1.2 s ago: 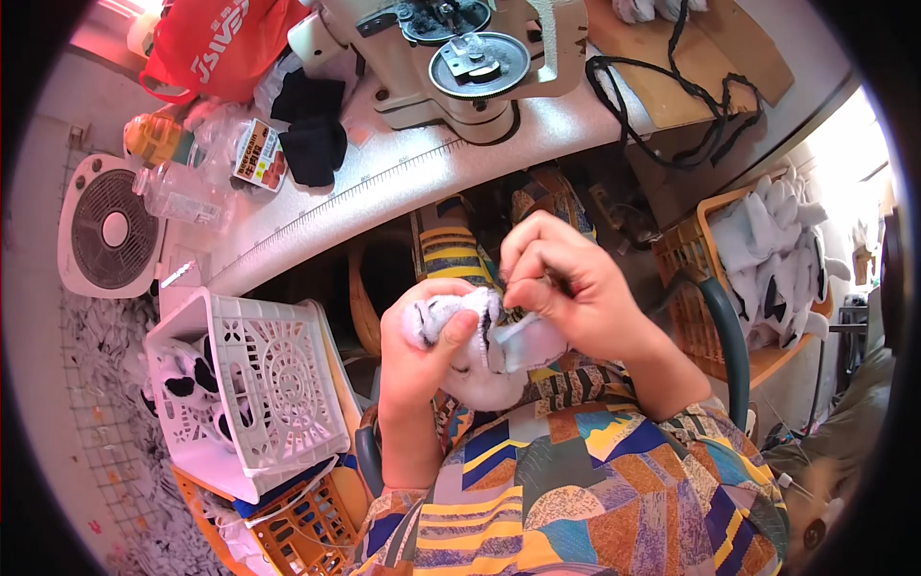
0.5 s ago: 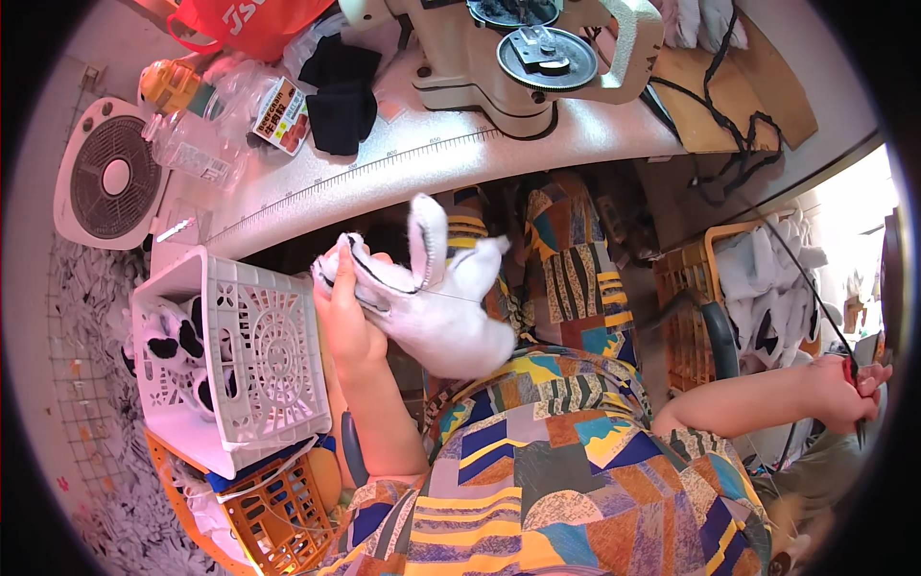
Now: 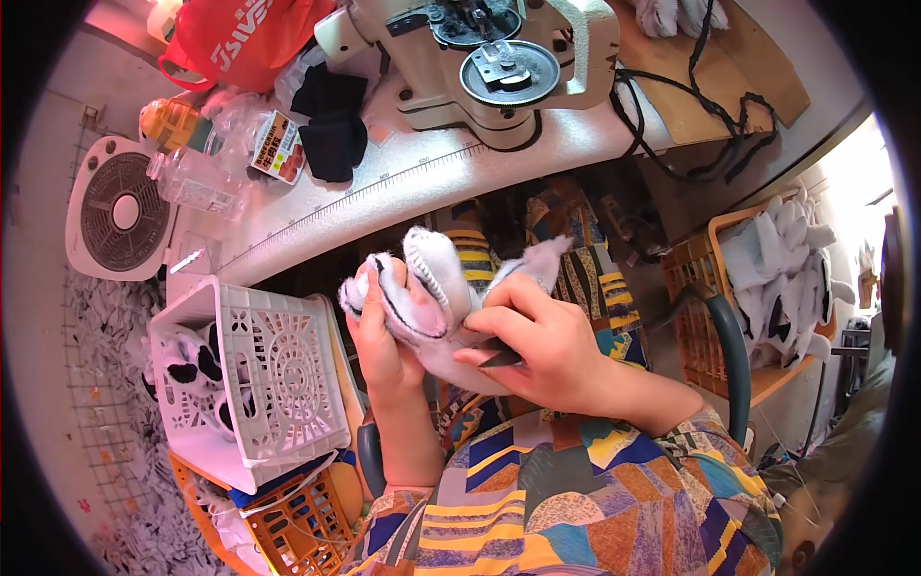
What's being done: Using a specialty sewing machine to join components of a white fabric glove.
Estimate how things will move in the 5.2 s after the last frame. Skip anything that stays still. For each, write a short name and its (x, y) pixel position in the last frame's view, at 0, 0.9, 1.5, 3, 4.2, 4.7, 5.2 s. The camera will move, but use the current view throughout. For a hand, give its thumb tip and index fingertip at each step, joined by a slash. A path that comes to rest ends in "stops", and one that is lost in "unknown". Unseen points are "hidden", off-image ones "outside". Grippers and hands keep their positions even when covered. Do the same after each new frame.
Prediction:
white fabric glove with black lining: (446, 317) (454, 316) (479, 321) (487, 283) (555, 268) (540, 205) (495, 124)
black thread snips: (498, 353) (508, 344) (658, 253) (631, 231) hidden hidden hidden
left hand: (368, 272)/(379, 271) (363, 280)/(372, 268) (387, 268)/(398, 250) (423, 239)/(423, 234) (486, 258)/(506, 216) (485, 216)/(489, 187) (452, 97)/(437, 75)
right hand: (479, 362)/(472, 323) (495, 357)/(511, 328) (602, 260)/(609, 255) (621, 237)/(629, 223) (539, 225)/(531, 205) (559, 176)/(548, 134) (540, 90)/(549, 78)

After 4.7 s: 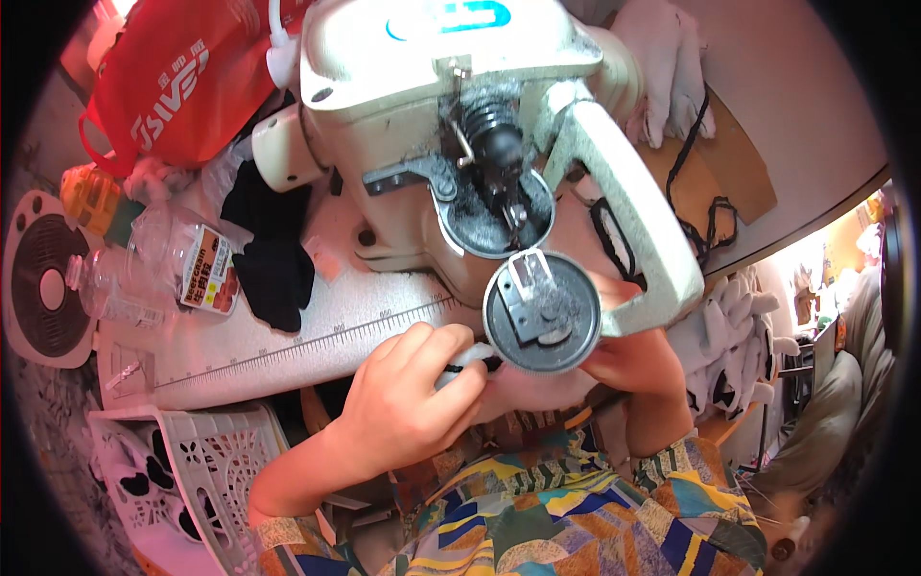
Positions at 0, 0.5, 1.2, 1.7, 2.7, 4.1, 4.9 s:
white fabric glove with black lining: (525, 386) (499, 332) (508, 341) (461, 301) (437, 300) (408, 364) (412, 361)
left hand: (465, 392)/(473, 369) (446, 292)/(436, 276) (459, 301)/(435, 285) (440, 328)/(396, 317) (432, 265)/(430, 256) (392, 343)/(403, 316) (407, 351)/(397, 314)
right hand: (543, 346)/(536, 303) (543, 268)/(552, 249) (556, 247)/(559, 234) (530, 358)/(518, 349) (485, 378)/(478, 362) (409, 359)/(412, 333) (411, 359)/(415, 337)

